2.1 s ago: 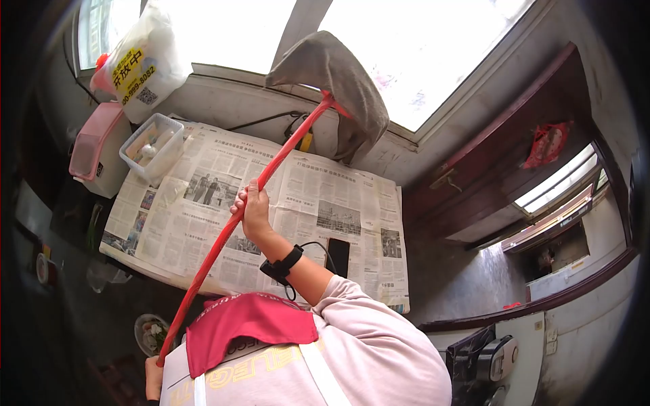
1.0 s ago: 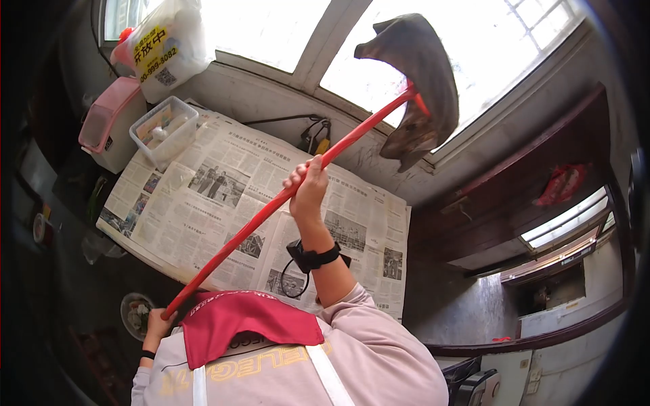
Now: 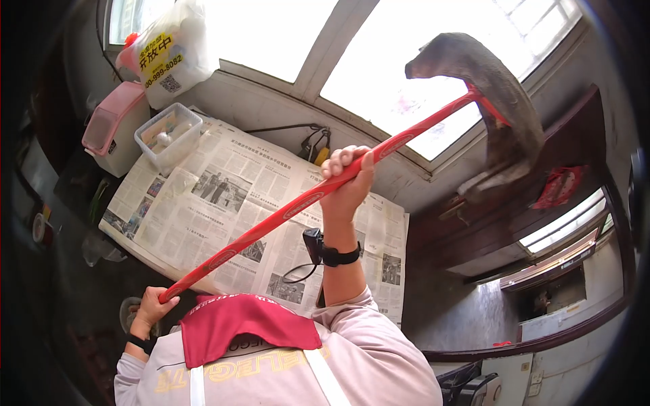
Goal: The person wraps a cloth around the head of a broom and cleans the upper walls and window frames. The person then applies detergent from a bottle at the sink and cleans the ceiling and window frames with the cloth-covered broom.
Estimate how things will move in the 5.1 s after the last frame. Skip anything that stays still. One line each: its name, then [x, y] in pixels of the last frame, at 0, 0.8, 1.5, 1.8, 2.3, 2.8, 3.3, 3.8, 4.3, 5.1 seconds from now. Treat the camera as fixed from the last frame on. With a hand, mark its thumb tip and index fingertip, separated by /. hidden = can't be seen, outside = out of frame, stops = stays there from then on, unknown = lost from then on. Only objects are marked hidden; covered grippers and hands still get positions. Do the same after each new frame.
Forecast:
red long-handled broom: [340, 181] [317, 150] [274, 181] [282, 186] [330, 175] [320, 186] [277, 202] [297, 177] [321, 185] [276, 208]
gray-brown cloth: [498, 91] [427, 71] [365, 94] [357, 108] [437, 97] [420, 102] [352, 124] [361, 102] [413, 95] [356, 118]
left hand: [176, 299]/[170, 301] [178, 302]/[166, 308] [156, 336]/[149, 342] [164, 332]/[156, 336] [193, 286]/[185, 288] [165, 319]/[157, 323] [170, 365]/[162, 371] [188, 336]/[179, 340] [199, 308]/[190, 314] [169, 355]/[163, 358]
right hand: [373, 153]/[357, 155] [330, 134]/[315, 141] [270, 177]/[259, 188] [280, 178]/[269, 189] [360, 142]/[349, 152] [313, 175]/[302, 187] [269, 196]/[263, 208] [294, 164]/[288, 175] [343, 152]/[335, 162] [265, 202]/[261, 210]

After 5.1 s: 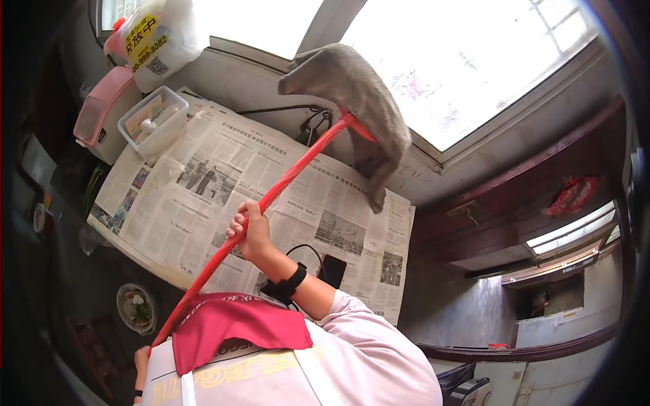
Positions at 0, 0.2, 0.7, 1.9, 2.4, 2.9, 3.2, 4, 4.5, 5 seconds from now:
red long-handled broom: [265, 202] [287, 182] [327, 177] [344, 191] [275, 190] [152, 239] [147, 253] [154, 229] [156, 230] [161, 210]
gray-brown cloth: [361, 101] [374, 99] [410, 88] [482, 108] [391, 82] [188, 56] [146, 78] [166, 12] [110, 44] outside
left hand: [158, 350]/[152, 353] [171, 334]/[164, 337] [184, 310]/[177, 313] [169, 295]/[160, 298] [138, 343]/[130, 341] [27, 164]/[53, 161] unknown
right hand: [248, 199]/[244, 209] [274, 177]/[269, 184] [330, 156]/[325, 163] [366, 158]/[361, 168] [297, 155]/[283, 159] [135, 242]/[137, 241] [127, 270]/[127, 266] [132, 246]/[147, 261] [137, 253]/[150, 263] [135, 226]/[141, 236]

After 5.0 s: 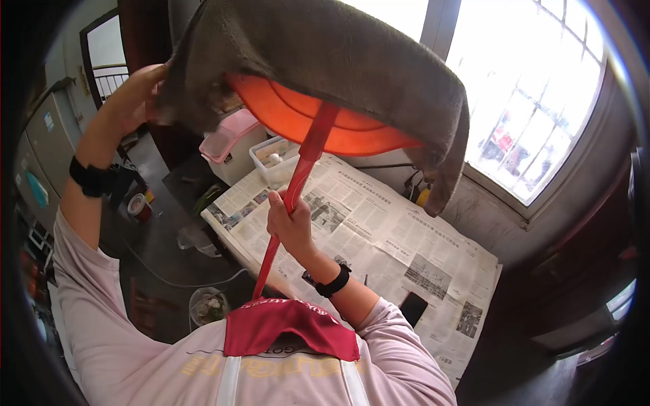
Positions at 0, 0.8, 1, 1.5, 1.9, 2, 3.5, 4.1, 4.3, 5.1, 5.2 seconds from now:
red long-handled broom: [296, 190] [325, 133] [343, 118] [360, 110] [357, 104] [356, 94] [375, 42] outside outside [402, 43] [399, 52]
gray-brown cloth: [325, 61] [403, 12] [403, 12] [406, 12] [407, 9] [402, 1] outside hidden hidden outside outside
left hand: [171, 59]/[186, 70] [238, 293]/[238, 288] [227, 303]/[224, 299] [244, 289]/[241, 291] [241, 283]/[239, 284] [243, 278]/[241, 281] [289, 205]/[288, 223] [331, 73]/[335, 102] [348, 40]/[352, 66] [301, 232]/[303, 249] [296, 238]/[297, 254]
right hand: [274, 193]/[274, 203] [346, 78]/[334, 97] [372, 61]/[360, 77] [399, 54]/[390, 63] [395, 47]/[385, 56] [395, 34]/[386, 42] outside/[404, 5] [346, 47]/[340, 52] [361, 9]/[353, 17] [311, 197]/[308, 198] [308, 203]/[305, 205]

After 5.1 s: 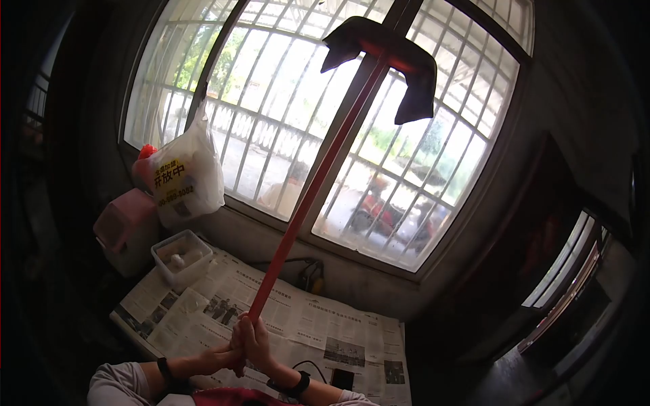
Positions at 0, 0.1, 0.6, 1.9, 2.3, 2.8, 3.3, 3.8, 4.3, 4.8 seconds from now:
red long-handled broom: [323, 167] [319, 176] [375, 73] [332, 148] [334, 144] [356, 111] [312, 164] [366, 84] [287, 196] [273, 214]
gray-brown cloth: [388, 45] [382, 48] [456, 21] [395, 34] [400, 38] [452, 43] [383, 48] [456, 30] [368, 80] [367, 92]
left hand: [240, 348]/[244, 361] [238, 354]/[241, 367] [317, 193]/[314, 217] [257, 327]/[258, 340] [257, 325]/[256, 338] [285, 257]/[287, 276] [231, 341]/[233, 352] [297, 218]/[296, 241] [205, 376]/[204, 381] [188, 395]/[185, 398]
right hand: [246, 317]/[240, 317] [242, 323]/[238, 323] [328, 146]/[316, 157] [260, 297]/[253, 298] [260, 290]/[255, 293] [297, 218]/[286, 221] [235, 307]/[232, 315] [306, 172]/[296, 182] [216, 328]/[207, 315] [233, 274]/[223, 277]

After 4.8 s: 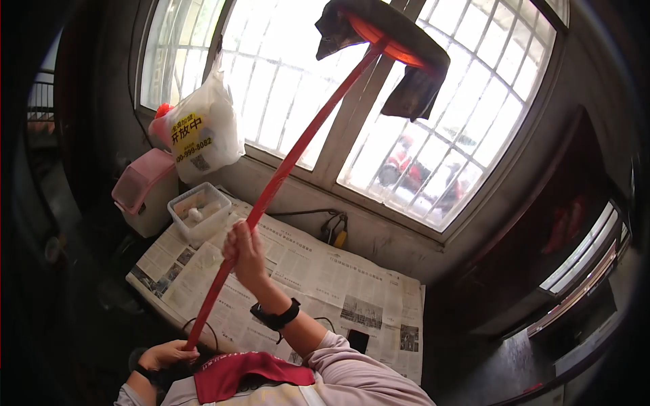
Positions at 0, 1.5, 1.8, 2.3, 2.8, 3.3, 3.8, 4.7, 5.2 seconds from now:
red long-handled broom: [291, 159] [229, 259] [216, 257] [201, 158] [207, 116] [218, 53] [238, 78] [254, 88] [263, 78]
gray-brown cloth: [394, 30] [265, 98] [240, 96] [249, 25] [258, 1] outside outside outside outside
left hand: [196, 355]/[194, 358] [213, 367]/[208, 372] [204, 372]/[198, 376] [150, 313]/[146, 317] [136, 266]/[139, 285] [158, 168]/[161, 198] [160, 228]/[166, 249] [156, 227]/[165, 234] [127, 221]/[132, 234]
right hand: [244, 224]/[234, 228] [238, 211]/[232, 223] [216, 221]/[210, 232] [178, 168]/[174, 178] [185, 140]/[183, 148] [247, 22]/[242, 32] [219, 94]/[217, 101] [154, 236]/[163, 232] [165, 240]/[183, 239]

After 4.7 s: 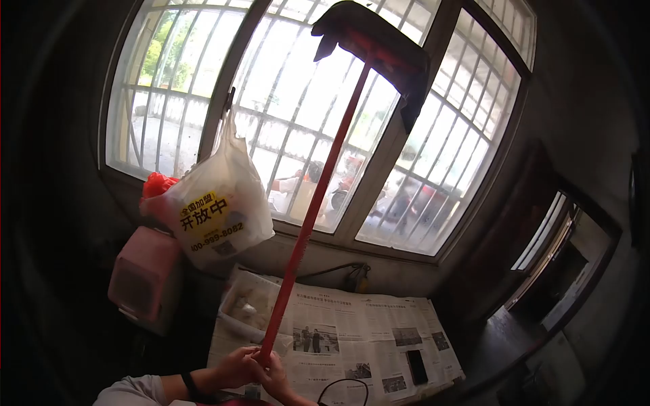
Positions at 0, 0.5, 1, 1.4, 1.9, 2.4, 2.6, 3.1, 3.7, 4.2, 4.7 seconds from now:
red long-handled broom: [325, 178] [352, 175] [399, 74] [368, 131] [382, 121] [365, 127] [335, 178] [381, 72] [323, 184] [346, 89] [300, 102]
gray-brown cloth: [378, 43] [365, 27] outside outside outside outside [359, 30] outside [346, 40] outside outside
left hand: [253, 350]/[268, 353] [217, 361]/[222, 368] [161, 353]/[168, 361] [159, 357]/[165, 365] [173, 362]/[179, 370] [170, 363]/[175, 371] [177, 363]/[181, 369] [179, 360]/[186, 368] [176, 362]/[181, 369] [190, 356]/[197, 363] [211, 346]/[218, 351]
right hand: [254, 360]/[257, 350] [290, 362]/[305, 350] [364, 211]/[377, 198] [304, 312]/[323, 298] [335, 294]/[345, 280] [308, 300]/[327, 283] [282, 360]/[300, 346] [345, 222]/[350, 213] [269, 361]/[273, 360] [312, 247]/[314, 250] [265, 261]/[257, 255]

